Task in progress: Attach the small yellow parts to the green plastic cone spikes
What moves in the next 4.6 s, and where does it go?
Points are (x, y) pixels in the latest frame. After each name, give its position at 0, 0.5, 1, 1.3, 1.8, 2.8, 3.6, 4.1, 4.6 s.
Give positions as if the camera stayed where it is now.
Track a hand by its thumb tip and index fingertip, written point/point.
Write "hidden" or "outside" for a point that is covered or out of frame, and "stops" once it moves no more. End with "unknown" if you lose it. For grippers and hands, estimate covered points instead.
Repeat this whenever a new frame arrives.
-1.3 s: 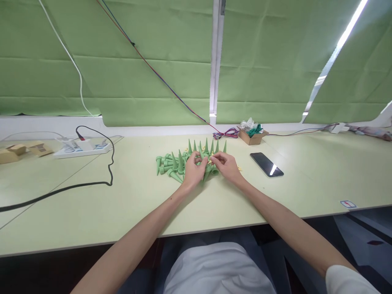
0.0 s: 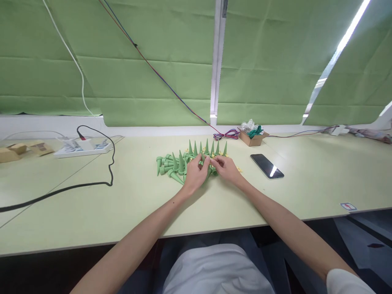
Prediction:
green plastic cone spike: (207, 166) (208, 167) (210, 161) (209, 155) (208, 157) (210, 156) (210, 152) (210, 162) (214, 167)
left hand: (211, 157)/(209, 164) (211, 157)/(210, 165) (211, 160)/(216, 156) (205, 153)/(205, 158) (203, 150)/(207, 170) (210, 158)/(209, 168) unknown
right hand: (211, 160)/(215, 168) (211, 158)/(220, 170) (215, 154)/(219, 165) (216, 153)/(219, 162) (215, 156)/(215, 160) (215, 155)/(218, 162) (216, 154)/(219, 161) (214, 156)/(215, 159) (215, 155)/(220, 164)

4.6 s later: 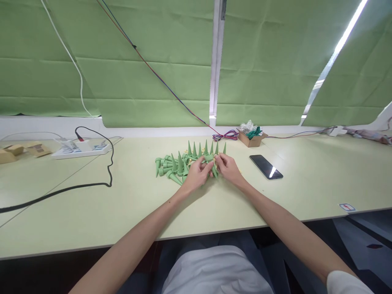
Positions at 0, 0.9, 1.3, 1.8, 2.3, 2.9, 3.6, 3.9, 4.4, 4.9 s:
green plastic cone spike: (213, 168) (210, 159) (210, 165) (209, 156) (208, 158) (212, 165) (212, 157) (212, 154) (210, 162) (212, 158)
left hand: (215, 161)/(212, 162) (205, 153)/(206, 168) (210, 155)/(208, 169) (215, 163)/(212, 164) (208, 162)/(208, 157) (211, 156)/(210, 166) (211, 162)/(211, 153) (206, 156)/(209, 162) (209, 156)/(212, 167) (215, 164)/(216, 154)

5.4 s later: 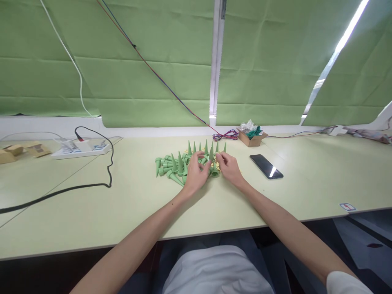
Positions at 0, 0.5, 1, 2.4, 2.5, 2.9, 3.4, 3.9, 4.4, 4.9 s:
green plastic cone spike: (211, 154) (212, 164) (215, 169) (211, 160) (212, 160) (210, 162) (212, 163) (210, 159) (210, 160) (208, 163)
left hand: (210, 161)/(206, 155) (211, 155)/(213, 170) (218, 164)/(212, 167) (209, 155)/(210, 167) (209, 154)/(211, 167) (208, 155)/(211, 166) (211, 158)/(213, 168) (215, 163)/(215, 164) (215, 167)/(213, 164) (211, 166)/(212, 164)

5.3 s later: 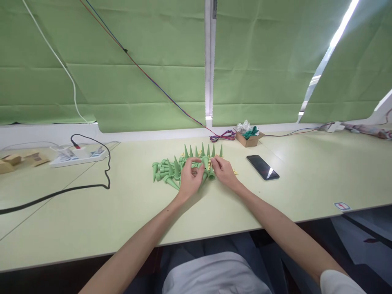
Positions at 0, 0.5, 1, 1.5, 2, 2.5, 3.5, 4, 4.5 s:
green plastic cone spike: (205, 162) (212, 175) (209, 165) (209, 160) (208, 169) (209, 165) (208, 167) (209, 164) (212, 173)
left hand: (205, 165)/(202, 164) (209, 166)/(205, 173) (211, 170)/(209, 165) (203, 162)/(207, 170) (205, 162)/(209, 174) (214, 170)/(211, 172) (210, 172)/(213, 169) (205, 164)/(204, 162) (212, 165)/(209, 173)

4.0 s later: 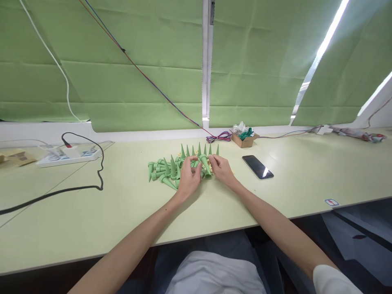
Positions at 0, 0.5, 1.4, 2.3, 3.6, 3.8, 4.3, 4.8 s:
green plastic cone spike: (205, 163) (208, 173) (201, 160) (202, 164) (204, 158) (205, 159) (209, 172) (203, 163)
left hand: (201, 163)/(201, 161) (208, 164)/(205, 173) (205, 163)/(200, 162) (201, 158)/(204, 169) (204, 167)/(202, 162) (202, 161)/(202, 170) (208, 165)/(204, 172) (208, 168)/(206, 167)

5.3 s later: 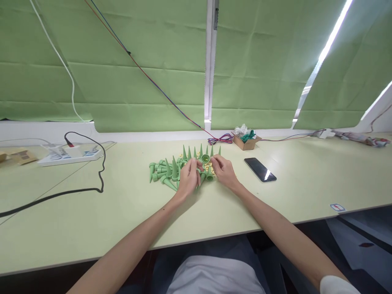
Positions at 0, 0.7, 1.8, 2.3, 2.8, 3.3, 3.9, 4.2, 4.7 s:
green plastic cone spike: (205, 158) (204, 170) (205, 162) (205, 168) (209, 175) (209, 176) stops
left hand: (198, 159)/(202, 166) (203, 162)/(206, 170) (206, 168)/(205, 164) (206, 160)/(205, 173) (210, 167)/(205, 173) (211, 168)/(205, 172) (211, 167)/(207, 164) (209, 165)/(208, 160) (211, 168)/(212, 161)
right hand: (211, 159)/(211, 165) (209, 162)/(212, 170) (210, 158)/(215, 169) (209, 161)/(213, 170) (210, 160)/(215, 171) (209, 159)/(214, 171) (209, 159)/(213, 171) (207, 161)/(212, 174) (206, 162)/(212, 175)

